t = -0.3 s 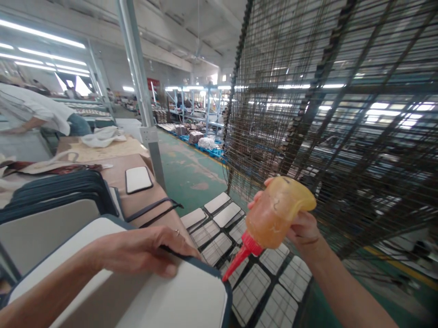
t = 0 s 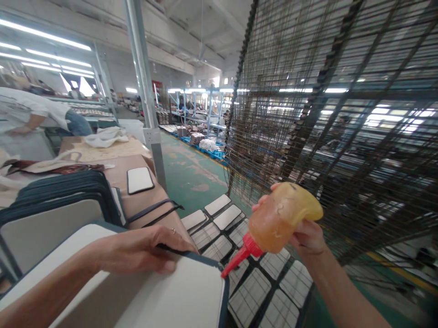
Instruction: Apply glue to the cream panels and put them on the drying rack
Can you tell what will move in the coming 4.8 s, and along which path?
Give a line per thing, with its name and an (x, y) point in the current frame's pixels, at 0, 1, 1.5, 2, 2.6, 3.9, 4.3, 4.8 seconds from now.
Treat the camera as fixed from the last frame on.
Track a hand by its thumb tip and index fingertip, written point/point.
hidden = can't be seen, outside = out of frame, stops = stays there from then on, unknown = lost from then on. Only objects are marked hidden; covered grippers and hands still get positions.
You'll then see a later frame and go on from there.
amber glue bottle with red nozzle: (277, 221) (274, 224) (273, 227) (272, 225) (273, 223) (249, 222) (248, 224) (250, 229)
cream panel with navy border: (140, 289) (144, 276) (147, 271) (149, 265) (162, 252) (161, 253) (164, 253) (168, 248)
right hand: (295, 222)/(273, 190) (290, 224)/(275, 193) (288, 227)/(272, 195) (285, 226)/(271, 195) (279, 224)/(289, 206) (255, 222)/(263, 206) (255, 224)/(262, 205) (257, 227)/(263, 207)

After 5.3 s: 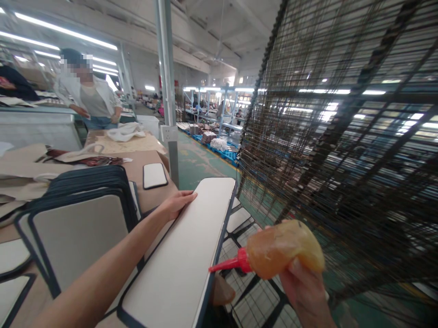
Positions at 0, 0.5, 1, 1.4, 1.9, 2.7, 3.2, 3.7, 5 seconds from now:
amber glue bottle with red nozzle: (279, 251) (277, 256) (275, 258) (275, 260) (284, 266) (260, 265) (289, 245) (249, 244) (250, 259)
cream panel with navy border: (186, 246) (189, 240) (190, 237) (186, 228) (189, 220) (193, 213) (202, 193) (208, 212) (202, 221)
left hand: (200, 197)/(202, 197) (199, 195)/(199, 195) (196, 192)/(196, 193) (188, 190)/(187, 191) (176, 187)/(178, 190) (173, 187)/(176, 187) (182, 186)/(184, 186) (191, 222)/(194, 214) (212, 204)/(215, 198)
right hand: (294, 255)/(293, 219) (292, 263)/(285, 223) (288, 264)/(283, 224) (290, 267)/(293, 229) (287, 271)/(301, 247) (265, 271)/(289, 257) (297, 248)/(285, 238) (262, 243)/(252, 235) (266, 257)/(253, 248)

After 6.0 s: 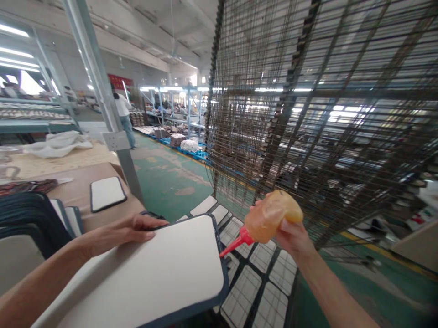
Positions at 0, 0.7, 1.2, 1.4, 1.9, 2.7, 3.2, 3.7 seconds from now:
amber glue bottle with red nozzle: (269, 218) (273, 226) (274, 229) (275, 229) (268, 227) (249, 226) (241, 232) (235, 239)
cream panel with navy border: (147, 275) (148, 275) (148, 264) (149, 261) (150, 259) stops
left hand: (158, 238)/(174, 228) (156, 235)/(171, 227) (152, 229)/(166, 219) (152, 229)/(165, 219) (151, 230)/(164, 219) (148, 229)/(158, 219) (150, 224)/(159, 214) (153, 219)/(159, 210)
right hand: (281, 220)/(271, 195) (287, 230)/(274, 199) (286, 235)/(286, 206) (283, 234)/(288, 210) (274, 228)/(284, 215) (254, 227)/(264, 213) (245, 232)/(255, 216) (240, 240)/(249, 223)

